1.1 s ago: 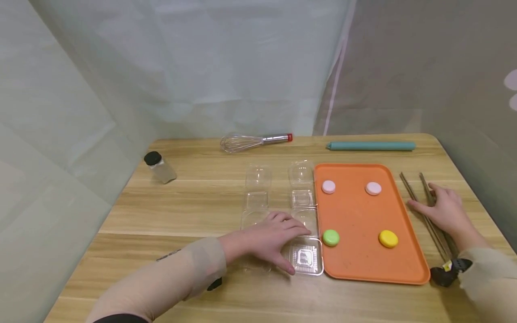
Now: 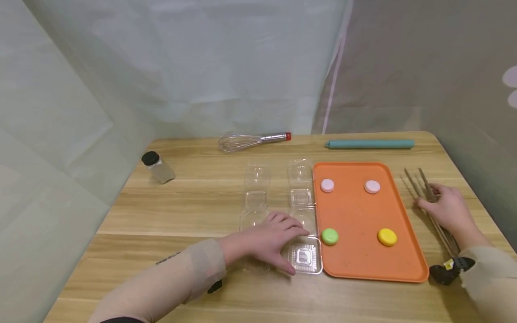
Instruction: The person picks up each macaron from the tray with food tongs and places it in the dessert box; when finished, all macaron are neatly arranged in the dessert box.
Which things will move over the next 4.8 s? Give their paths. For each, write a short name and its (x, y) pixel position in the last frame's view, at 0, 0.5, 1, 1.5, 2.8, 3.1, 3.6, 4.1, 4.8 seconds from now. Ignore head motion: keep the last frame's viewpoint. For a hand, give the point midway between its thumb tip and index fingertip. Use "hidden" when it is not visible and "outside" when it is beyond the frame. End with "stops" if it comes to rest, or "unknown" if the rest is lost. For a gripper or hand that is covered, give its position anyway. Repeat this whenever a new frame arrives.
metal food tongs: (437, 217) (433, 210) (427, 209) (424, 204) (432, 224) (433, 229) (438, 244) (434, 243) (409, 237)
yellow macaron: (387, 237) (387, 237) (387, 237) (387, 237) (387, 237) (387, 237) (387, 237) (384, 234) (356, 230)
right hand: (415, 192) (407, 188) (396, 191) (389, 187) (386, 214) (387, 222) (392, 241) (389, 242) (361, 237)

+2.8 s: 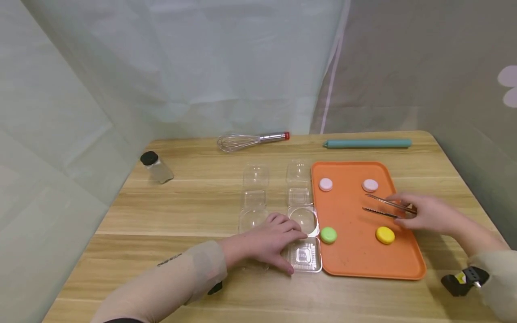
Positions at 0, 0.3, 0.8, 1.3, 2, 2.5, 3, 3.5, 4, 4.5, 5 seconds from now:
metal food tongs: (429, 222) (431, 227) (435, 242) (431, 241) (407, 235) (390, 237) (376, 241) (364, 243) (360, 245) stops
yellow macaron: (385, 235) (385, 235) (385, 235) (382, 232) (354, 229) (339, 237) (325, 246) (314, 249) (310, 252) (307, 253) (305, 255)
right hand: (384, 213) (385, 221) (390, 240) (387, 241) (359, 236) (344, 242) (331, 250) (317, 253) (312, 256) stops

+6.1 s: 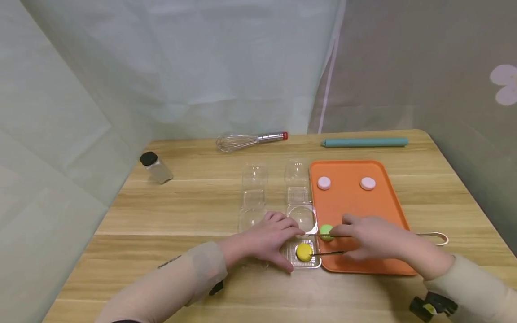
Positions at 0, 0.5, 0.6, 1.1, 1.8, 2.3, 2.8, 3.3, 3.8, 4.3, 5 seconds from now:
metal food tongs: (378, 241) (394, 236) (396, 235) (401, 232) (398, 232) (390, 234) (392, 233) (395, 229) (390, 224) (357, 220) (322, 236)
green macaron: (326, 232) (326, 232) (326, 232) (326, 232) (326, 232) (326, 232) (329, 231) (330, 225) (324, 219) (295, 221) (264, 247)
left hand: (290, 252) (291, 251) (291, 250) (276, 244) (250, 247) (241, 252) stops
right hand: (328, 250) (345, 240) (347, 238) (351, 234) (349, 236) (345, 238) (345, 237) (347, 232) (342, 225) (314, 226) (282, 247)

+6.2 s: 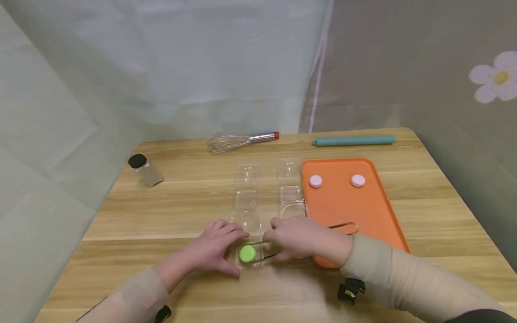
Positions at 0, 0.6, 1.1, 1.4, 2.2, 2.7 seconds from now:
metal food tongs: (302, 240) (303, 241) (317, 234) (340, 221) (392, 202) (403, 201)
left hand: (236, 256) (236, 256) (234, 256) (234, 252) (244, 214) (256, 200)
right hand: (264, 254) (263, 253) (275, 243) (297, 224) (348, 195) (360, 189)

